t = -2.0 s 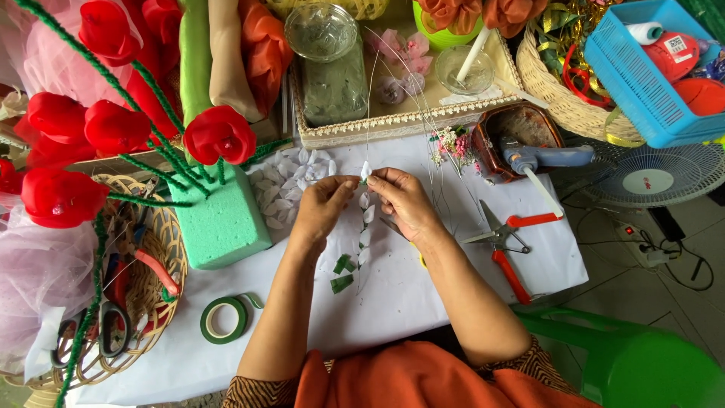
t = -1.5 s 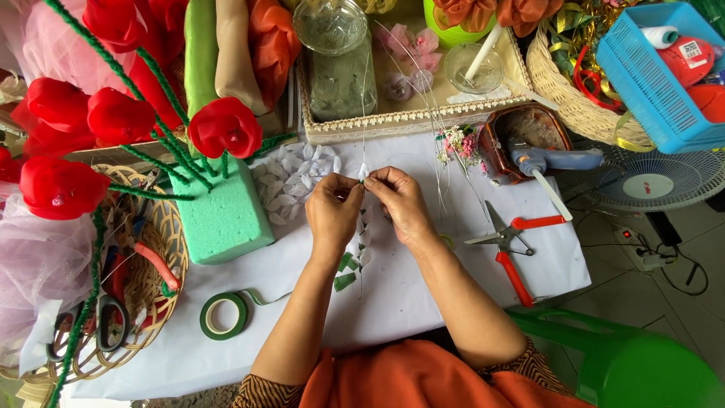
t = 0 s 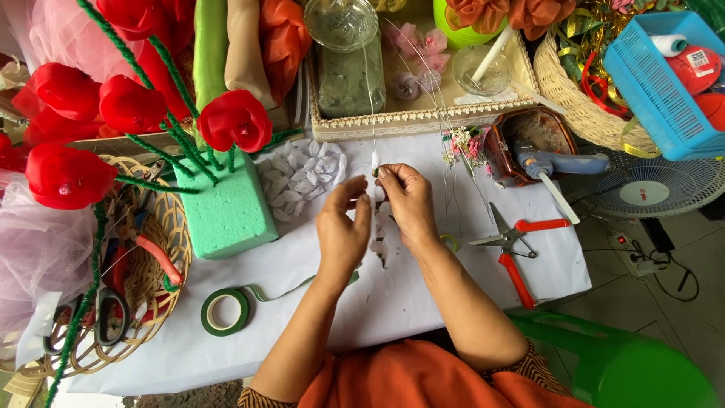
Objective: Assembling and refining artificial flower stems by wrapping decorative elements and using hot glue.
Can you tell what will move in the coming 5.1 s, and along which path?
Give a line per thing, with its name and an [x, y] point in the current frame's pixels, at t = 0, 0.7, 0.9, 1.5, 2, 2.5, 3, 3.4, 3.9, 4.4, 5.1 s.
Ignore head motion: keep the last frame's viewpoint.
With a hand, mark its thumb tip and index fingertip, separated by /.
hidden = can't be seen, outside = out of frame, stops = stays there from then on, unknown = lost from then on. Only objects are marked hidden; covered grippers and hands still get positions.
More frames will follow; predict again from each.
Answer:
wire stem with white fabric buds: [377, 193] [367, 205] [363, 203] [370, 205] [369, 206] [363, 208] stops
left hand: [366, 199]/[367, 181] [360, 178]/[364, 180] [361, 174]/[364, 177] [364, 185]/[365, 184] [367, 188]/[368, 194] [363, 193]/[363, 197] [361, 190]/[359, 195] [364, 192]/[363, 197] [361, 193]/[359, 197] [364, 194]/[362, 196] [365, 198]/[365, 203]
right hand: [380, 170]/[375, 173] [373, 180]/[368, 185] [373, 181]/[365, 184] [371, 182]/[372, 180] [364, 191]/[363, 187] [378, 185]/[378, 178] [366, 190]/[365, 190] [371, 192]/[368, 191] [397, 178]/[394, 185] [358, 192]/[367, 185] [363, 191]/[364, 189]

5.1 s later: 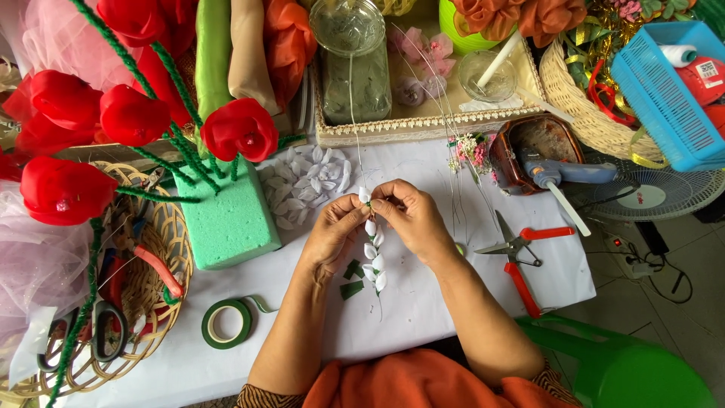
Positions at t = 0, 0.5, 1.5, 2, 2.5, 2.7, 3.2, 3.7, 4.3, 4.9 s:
wire stem with white fabric buds: [369, 221] [371, 221] [386, 211] [376, 209] [361, 209] [361, 209] [360, 212] [365, 214] [381, 206] [384, 203]
left hand: [372, 208]/[371, 213] [373, 204]/[370, 212] [384, 206]/[376, 201] [369, 194]/[369, 191] [363, 192]/[360, 192] [358, 190]/[358, 192] [361, 194]/[363, 198] [368, 196]/[367, 201] [349, 242]/[349, 226] [366, 280]/[372, 279]
right hand: [370, 201]/[370, 200] [378, 207]/[370, 205] [381, 193]/[378, 195] [380, 192]/[376, 188] [377, 212]/[362, 186] [374, 220]/[359, 188] [372, 192]/[366, 178] [358, 194]/[356, 184] [378, 180]/[380, 178] [389, 182]/[387, 179]

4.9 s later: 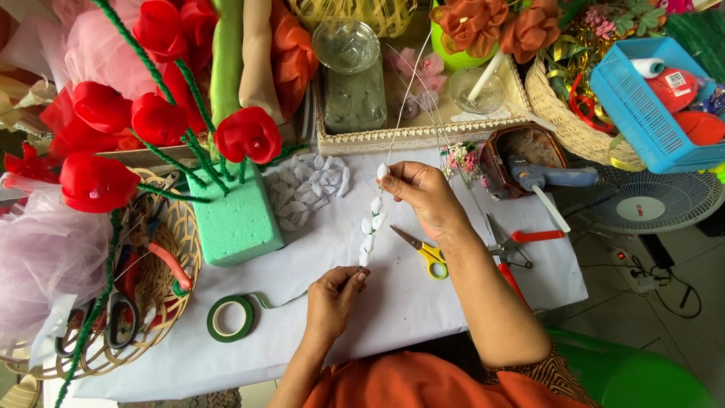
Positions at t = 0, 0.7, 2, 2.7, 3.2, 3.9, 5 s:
wire stem with white fabric buds: [377, 202] [375, 207] [375, 208] [375, 207] [367, 214] [367, 213] [376, 218]
left hand: [361, 276]/[367, 275] [362, 275]/[367, 279] [364, 277]/[367, 287] [366, 277]/[367, 280] [359, 210]/[351, 191] [379, 194]/[373, 184] [385, 205]/[380, 198]
right hand: [380, 181]/[379, 178] [379, 189]/[377, 184] [380, 193]/[379, 191] [380, 191]/[377, 191] [366, 197]/[369, 195] [368, 139]/[364, 139] [372, 132]/[363, 142]

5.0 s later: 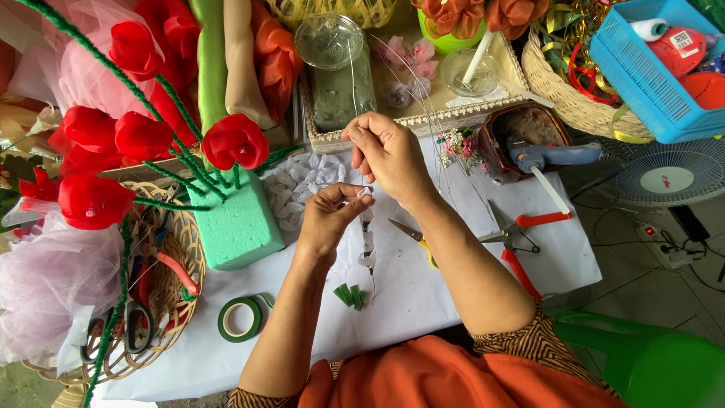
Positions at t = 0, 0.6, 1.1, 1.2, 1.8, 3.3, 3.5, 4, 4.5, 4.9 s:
wire stem with white fabric buds: [366, 213] [362, 211] [359, 213] [359, 213] [356, 214] [356, 213] [353, 212] [348, 206] [354, 208] [357, 205]
left hand: [377, 199]/[371, 193] [377, 214]/[353, 180] [360, 213]/[353, 187] [356, 211]/[353, 187] [349, 200]/[356, 187] [356, 199]/[360, 187] [356, 198]/[356, 183] [340, 202]/[331, 185] [352, 217]/[351, 216] [366, 224]/[352, 215]
right hand: [353, 128]/[345, 139] [356, 126]/[352, 133] [354, 129]/[350, 133] [356, 129]/[350, 133] [357, 141]/[347, 132] [361, 140]/[351, 131] [358, 149]/[354, 131] [356, 170]/[354, 171] [358, 169]/[357, 170] [362, 165]/[361, 168]

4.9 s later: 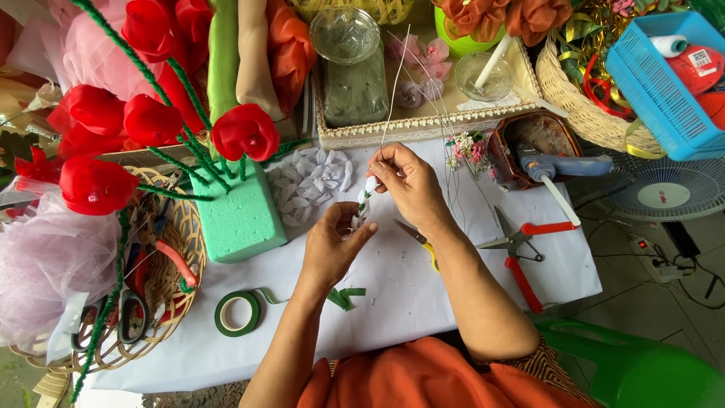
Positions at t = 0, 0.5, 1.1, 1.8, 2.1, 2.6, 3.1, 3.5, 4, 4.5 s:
wire stem with white fabric buds: [365, 204] [358, 199] [362, 199] [357, 197] [359, 199] [365, 203] [366, 202] [369, 205] [368, 206] [380, 205]
left hand: [373, 223]/[358, 214] [356, 214]/[352, 208] [360, 215]/[356, 212] [357, 212]/[354, 210] [359, 212]/[355, 210] [369, 215]/[366, 214] [370, 215]/[359, 204] [360, 192]/[358, 168] [371, 174]/[375, 166] [371, 169]/[378, 163]
right hand: [373, 164]/[372, 166] [377, 178]/[378, 163] [361, 193]/[381, 171] [365, 193]/[377, 169] [372, 196]/[378, 163] [380, 185]/[379, 175] [374, 189]/[375, 181] [377, 189]/[379, 178] [378, 190]/[384, 173] [393, 199]/[385, 188]

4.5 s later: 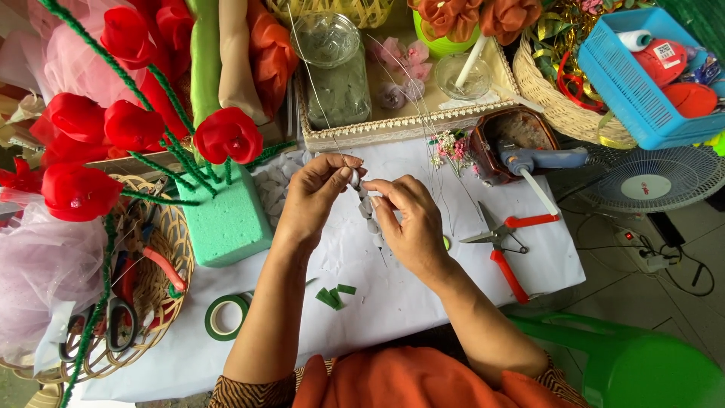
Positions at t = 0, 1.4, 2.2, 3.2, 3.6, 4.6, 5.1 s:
wire stem with white fabric buds: [364, 202] [363, 197] [364, 183] [366, 201] [367, 202] [375, 195] [365, 189]
left hand: [354, 168]/[361, 162] [356, 173]/[360, 173] [353, 170]/[358, 165] [355, 173]/[361, 174] [362, 169]/[367, 169] [360, 169]/[365, 146] [372, 200]/[371, 182]
right hand: [376, 196]/[368, 185] [366, 193]/[373, 190] [374, 180]/[370, 182] [367, 188]/[381, 187] [362, 190]/[378, 175] [373, 181]/[372, 135] [369, 175]/[364, 150]

